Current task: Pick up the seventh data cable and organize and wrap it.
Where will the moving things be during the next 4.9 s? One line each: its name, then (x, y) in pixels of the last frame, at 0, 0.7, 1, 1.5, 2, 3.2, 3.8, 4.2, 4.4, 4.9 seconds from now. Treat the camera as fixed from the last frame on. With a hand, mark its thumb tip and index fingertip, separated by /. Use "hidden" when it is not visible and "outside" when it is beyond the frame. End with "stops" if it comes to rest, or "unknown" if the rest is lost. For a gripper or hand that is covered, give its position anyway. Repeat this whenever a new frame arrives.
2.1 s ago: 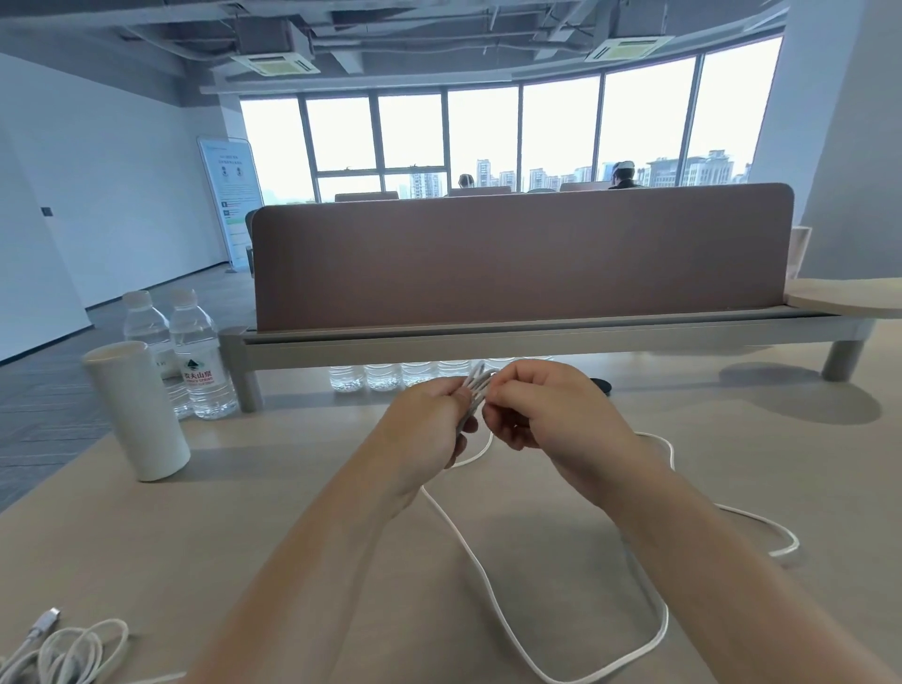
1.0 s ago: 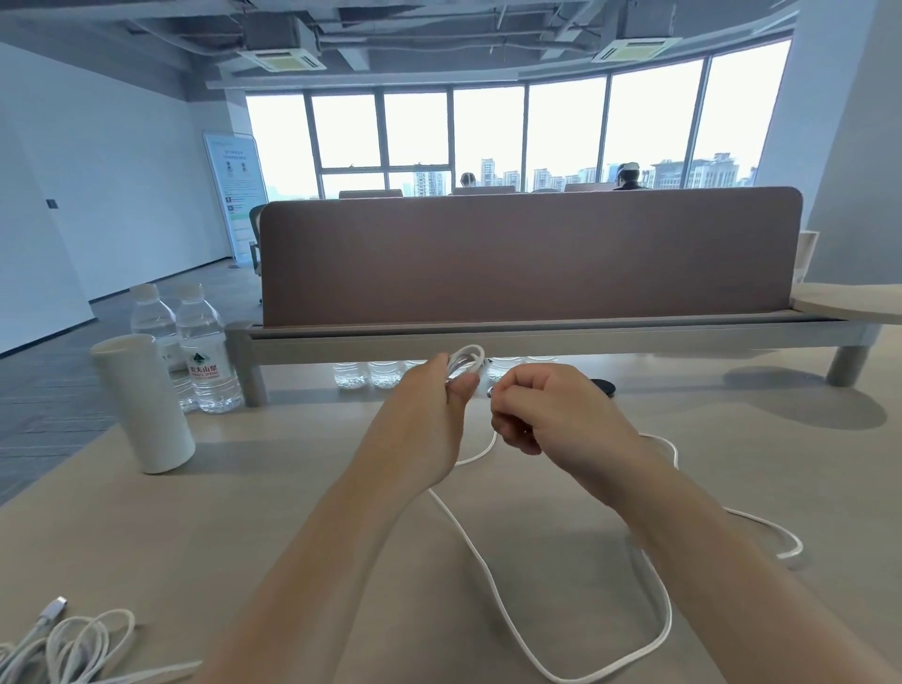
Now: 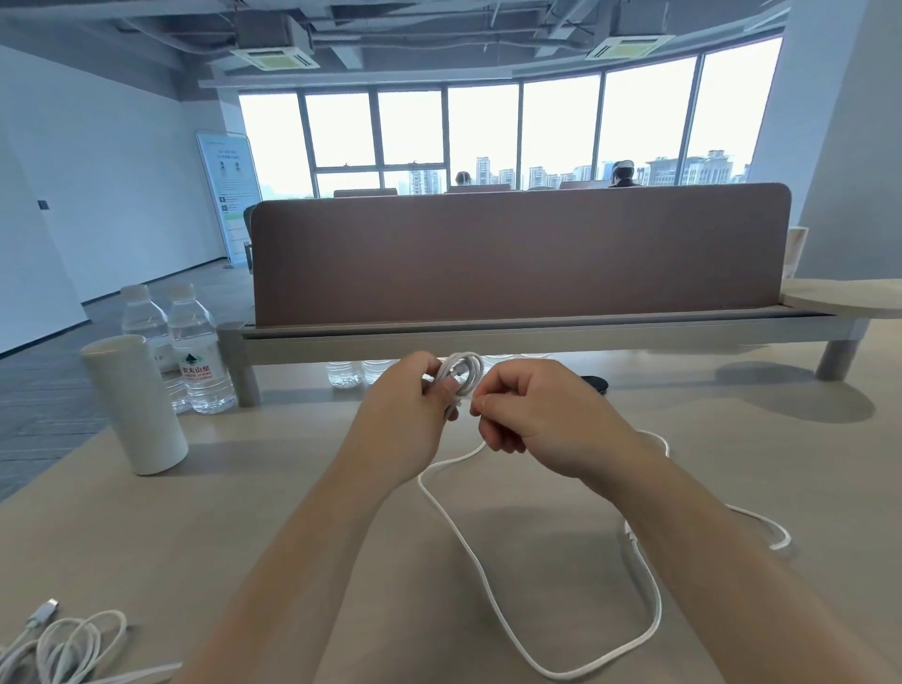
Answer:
white data cable bundled with a zip tie: (459, 378) (459, 390) (446, 383) (465, 383) (451, 377) (327, 495) outside outside outside outside
left hand: (450, 367)/(451, 386) (465, 381)/(463, 383) (438, 382)/(446, 380) (463, 386)/(468, 394) (440, 384)/(452, 383) (284, 475)/(315, 464) (16, 624)/(44, 631) (35, 634)/(58, 660) (24, 631)/(52, 648) (34, 558)/(61, 579)
right hand: (482, 401)/(478, 420) (480, 401)/(481, 421) (478, 413)/(470, 433) (487, 415)/(481, 439) (483, 415)/(469, 430) (337, 480)/(346, 499) (129, 651)/(103, 683) (116, 669)/(102, 680) (110, 669)/(100, 679) (103, 571)/(164, 566)

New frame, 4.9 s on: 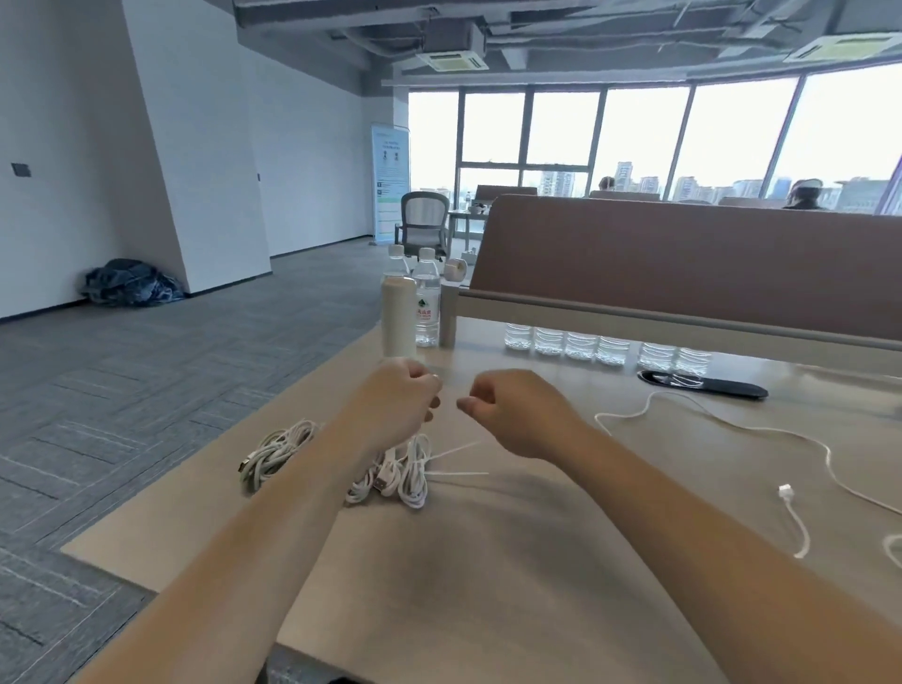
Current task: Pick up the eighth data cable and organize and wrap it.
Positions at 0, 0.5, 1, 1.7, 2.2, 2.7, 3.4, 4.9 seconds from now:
white data cable: (653, 396) (653, 396) (653, 396) (663, 397) (664, 395) (702, 424) (675, 406) (636, 407)
left hand: (436, 377)/(443, 392) (702, 415)/(702, 432) (847, 535)/(832, 554) (750, 537)/(746, 540) (697, 540)/(708, 570) (803, 448)/(820, 471) (702, 364)/(720, 383) (680, 341)/(700, 344)
right hand: (456, 396)/(474, 407) (780, 415)/(800, 444) outside outside (887, 469)/(888, 478) (838, 439)/(835, 449) (843, 391)/(846, 408) (739, 346)/(736, 352)

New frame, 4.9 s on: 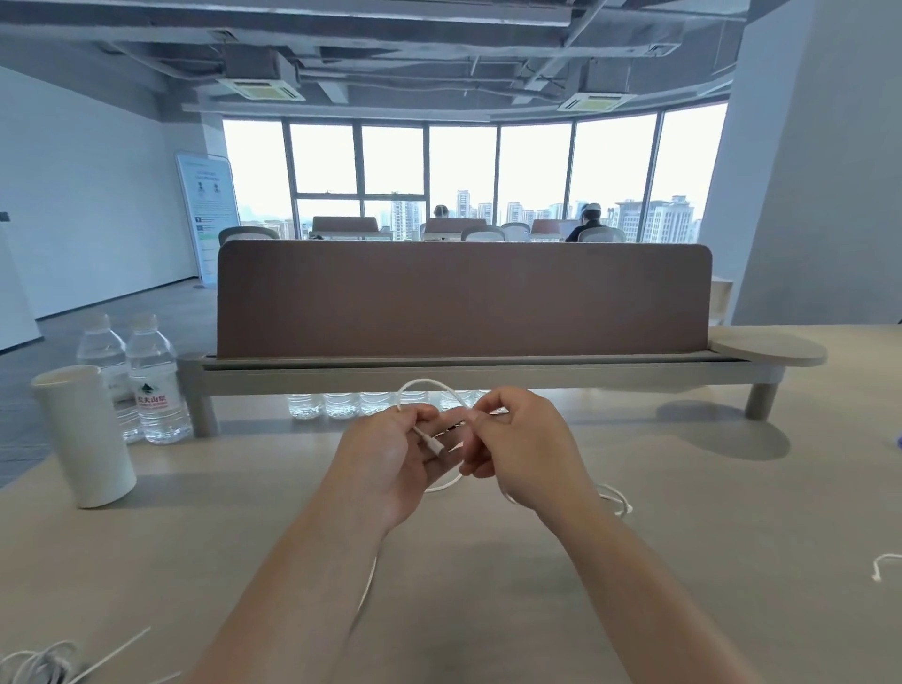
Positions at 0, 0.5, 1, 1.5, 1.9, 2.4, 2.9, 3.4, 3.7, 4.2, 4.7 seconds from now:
white data cable: (444, 458) (440, 447) (417, 434) (396, 472) (458, 446) (473, 460) (473, 465) (475, 469) (474, 466) (469, 453) (456, 431)
left hand: (421, 413)/(436, 417) (432, 407)/(441, 401) (400, 397)/(411, 394) (401, 408)/(416, 404) (455, 453)/(464, 464) (470, 430)/(493, 462) (471, 429)/(492, 452) (469, 444)/(480, 471) (470, 428)/(459, 466) (459, 411)/(485, 449) (448, 392)/(473, 433)
right hand: (475, 413)/(473, 421) (450, 448)/(452, 456) (461, 469)/(445, 481) (485, 489)/(476, 498) (479, 413)/(482, 430) (496, 408)/(486, 416) (495, 414)/(488, 428) (496, 412)/(487, 425) (502, 405)/(494, 423) (500, 399)/(505, 412) (518, 378)/(516, 391)

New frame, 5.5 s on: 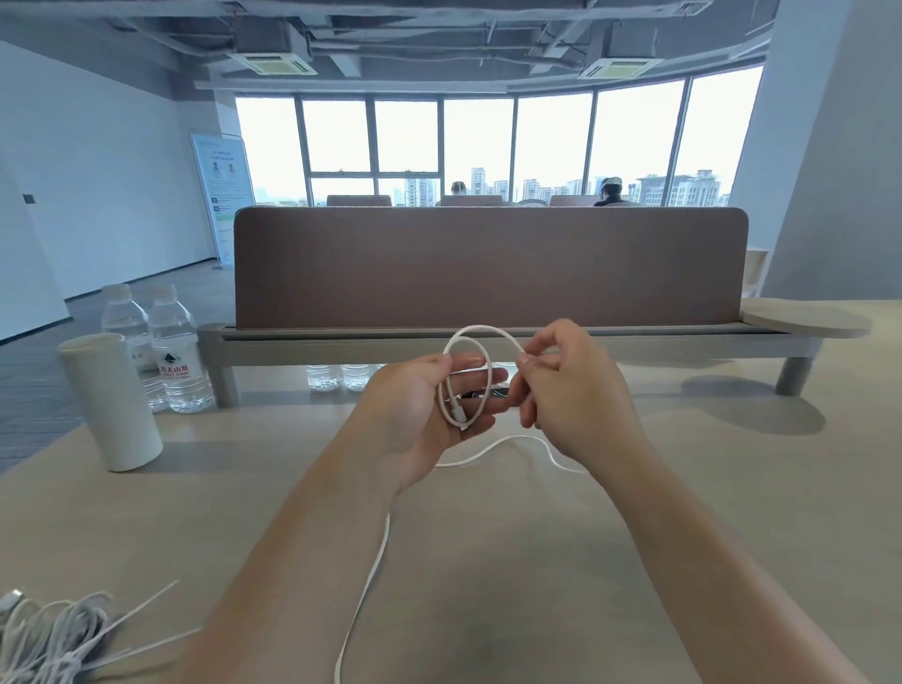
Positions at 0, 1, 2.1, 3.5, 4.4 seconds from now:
white data cable: (468, 382) (425, 368) (468, 396) (496, 418) (475, 387)
left hand: (447, 363)/(483, 368) (428, 345)/(435, 344) (479, 370)/(491, 385) (488, 376)/(521, 409) (460, 354)/(495, 370)
right hand: (530, 352)/(525, 354) (469, 414)/(453, 402) (506, 369)/(517, 383) (529, 350)/(537, 355) (541, 330)/(533, 336)

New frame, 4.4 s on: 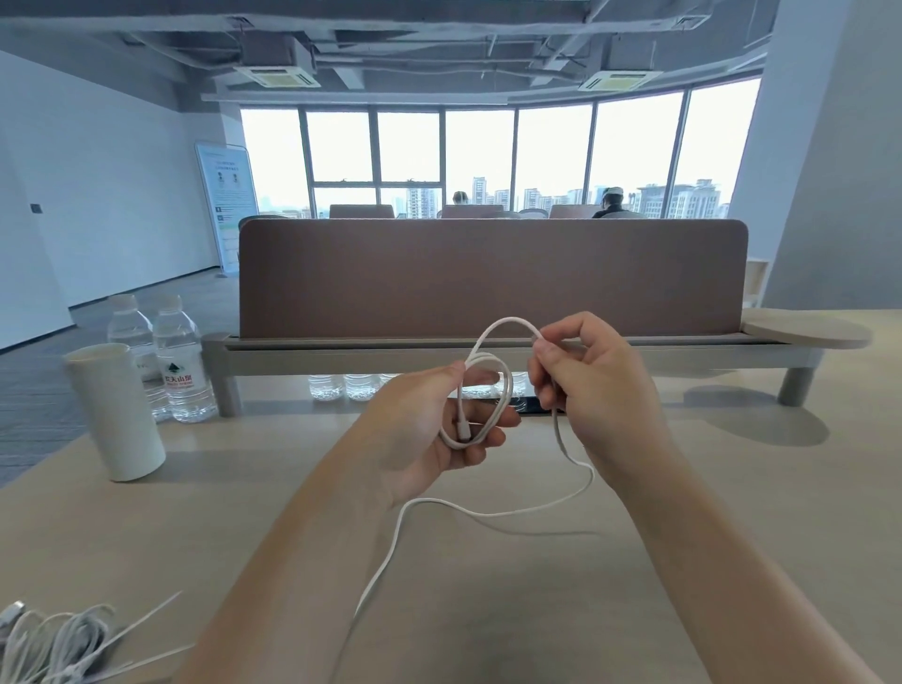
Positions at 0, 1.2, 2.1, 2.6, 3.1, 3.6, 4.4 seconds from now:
white data cable: (478, 399) (451, 377) (451, 386) (407, 375) (428, 393) (474, 417) (501, 430)
left hand: (463, 366)/(498, 381) (425, 356)/(457, 352) (447, 368)/(463, 362) (411, 352)/(422, 349) (426, 373)/(448, 366) (472, 386)/(498, 396) (499, 384)/(504, 425)
right hand: (543, 342)/(535, 348) (505, 377)/(479, 393) (485, 409)/(480, 423) (478, 431)/(476, 439) (466, 446)/(452, 436) (491, 389)/(493, 395) (515, 373)/(518, 386)

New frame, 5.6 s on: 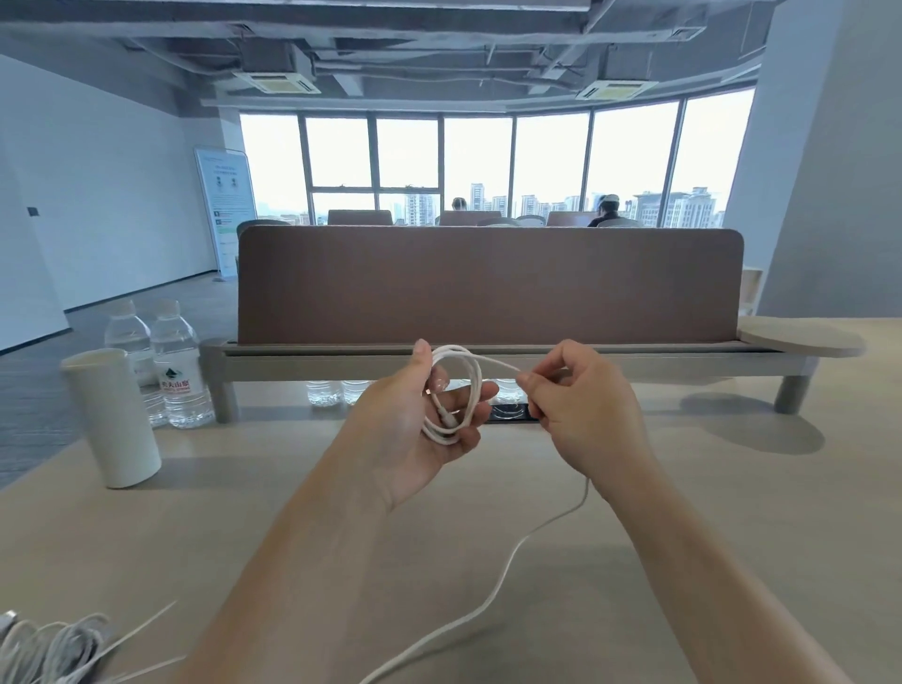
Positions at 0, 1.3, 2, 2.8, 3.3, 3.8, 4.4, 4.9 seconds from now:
white data cable: (454, 395) (425, 391) (395, 390) (460, 442) (461, 430) (461, 433) (474, 446) (469, 436)
left hand: (425, 344)/(439, 392) (390, 354)/(420, 385) (372, 341)/(402, 368) (471, 398)/(496, 419) (466, 385)/(486, 417) (457, 388)/(472, 426) (479, 387)/(468, 437) (468, 381)/(471, 427)
right hand: (524, 370)/(535, 387) (478, 432)/(465, 420) (450, 455)/(455, 464) (461, 408)/(503, 416) (481, 407)/(492, 402) (502, 388)/(516, 403) (503, 390)/(516, 404) (497, 391)/(507, 395)

